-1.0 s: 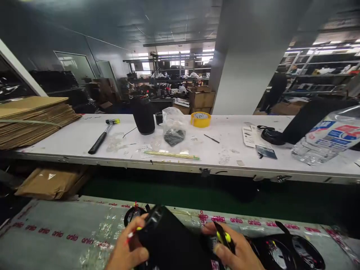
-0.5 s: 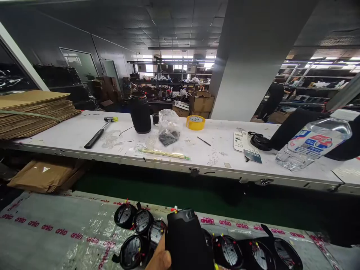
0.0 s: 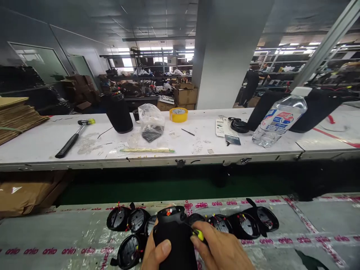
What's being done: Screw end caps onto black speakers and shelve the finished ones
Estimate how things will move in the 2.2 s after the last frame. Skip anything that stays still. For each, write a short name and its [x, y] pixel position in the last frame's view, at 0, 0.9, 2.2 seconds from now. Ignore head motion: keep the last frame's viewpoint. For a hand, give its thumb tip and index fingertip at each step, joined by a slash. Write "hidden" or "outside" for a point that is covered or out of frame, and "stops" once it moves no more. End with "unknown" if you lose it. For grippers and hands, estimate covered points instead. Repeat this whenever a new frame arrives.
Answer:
yellow and black screwdriver: hidden [195, 238] [202, 247]
left hand: [166, 239]/[167, 209] [175, 241]/[165, 211] [175, 227]/[163, 210]

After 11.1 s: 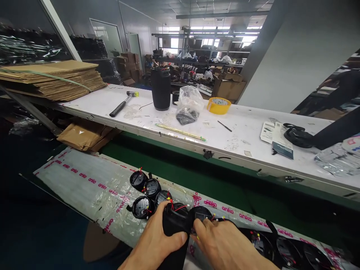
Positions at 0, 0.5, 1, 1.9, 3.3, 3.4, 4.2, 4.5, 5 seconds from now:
yellow and black screwdriver: [197, 236] [194, 231] [196, 236] [198, 238] [198, 236] [196, 236] [195, 235] [206, 232] [225, 228]
left hand: [185, 235]/[177, 201] [184, 231]/[176, 199] [182, 234]/[174, 199] [183, 231]/[176, 200] [186, 229]/[179, 197] [185, 230]/[178, 198] [187, 227]/[179, 199] [186, 224]/[181, 200] [185, 221]/[182, 197]
right hand: [197, 237]/[201, 245] [195, 230]/[195, 236] [201, 235]/[197, 244] [197, 236]/[195, 237] [197, 237]/[196, 240] [196, 237]/[195, 239] [198, 237]/[197, 242] [191, 233]/[194, 234] [204, 228]/[201, 226]

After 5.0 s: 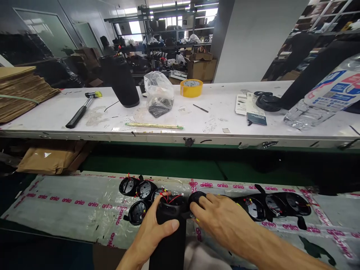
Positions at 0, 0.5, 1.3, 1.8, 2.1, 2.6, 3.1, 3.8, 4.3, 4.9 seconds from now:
black cylindrical speaker: [169, 234] [170, 238] [174, 235] [178, 214] [176, 218] [172, 231] [175, 233] [172, 229] stops
yellow and black screwdriver: [219, 211] [237, 200] [238, 196] [199, 212] [198, 223] [196, 220] [198, 226] [201, 217] [193, 223] [191, 223]
left hand: [178, 220]/[174, 194] [180, 223]/[176, 196] [185, 222]/[179, 195] [173, 198]/[163, 184] [166, 218]/[170, 188] [173, 230]/[174, 193] [180, 233]/[175, 193] [172, 223]/[169, 191] [177, 229]/[173, 194] [182, 229]/[170, 196]
right hand: [201, 216]/[197, 217] [206, 215]/[196, 209] [207, 210]/[202, 211] [183, 234]/[183, 199] [190, 241]/[184, 212] [191, 221]/[193, 221] [194, 223]/[197, 225] [198, 218]/[195, 218] [190, 225]/[194, 230] [192, 226]/[195, 228]

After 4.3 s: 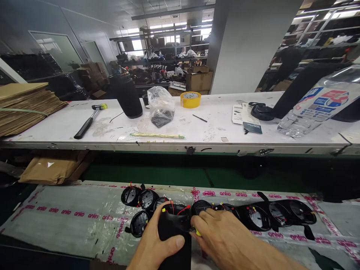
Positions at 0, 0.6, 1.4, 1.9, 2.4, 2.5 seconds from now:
black cylindrical speaker: [174, 240] [176, 240] [170, 236] stops
yellow and black screwdriver: [197, 232] [196, 232] [192, 232] [190, 236] [187, 238] [186, 238]
left hand: [182, 237]/[176, 202] [187, 238]/[173, 205] [173, 227]/[163, 203] [172, 227]/[160, 203] [169, 224]/[155, 206] [170, 225]/[155, 207]
right hand: [195, 235]/[199, 239] [197, 235]/[199, 238] [188, 237]/[191, 241] [188, 235]/[188, 239] [191, 234]/[187, 235] [189, 235]/[186, 237]

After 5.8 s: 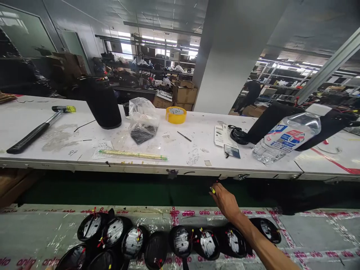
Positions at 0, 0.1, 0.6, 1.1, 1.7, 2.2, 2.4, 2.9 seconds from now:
yellow and black screwdriver: [213, 191] [215, 198] [209, 262] [195, 265] outside outside outside outside
black cylindrical speaker: [206, 187] [202, 190] outside outside outside outside outside outside
right hand: [210, 191]/[210, 189] [212, 199]/[210, 197] outside outside outside/[173, 256] outside outside outside

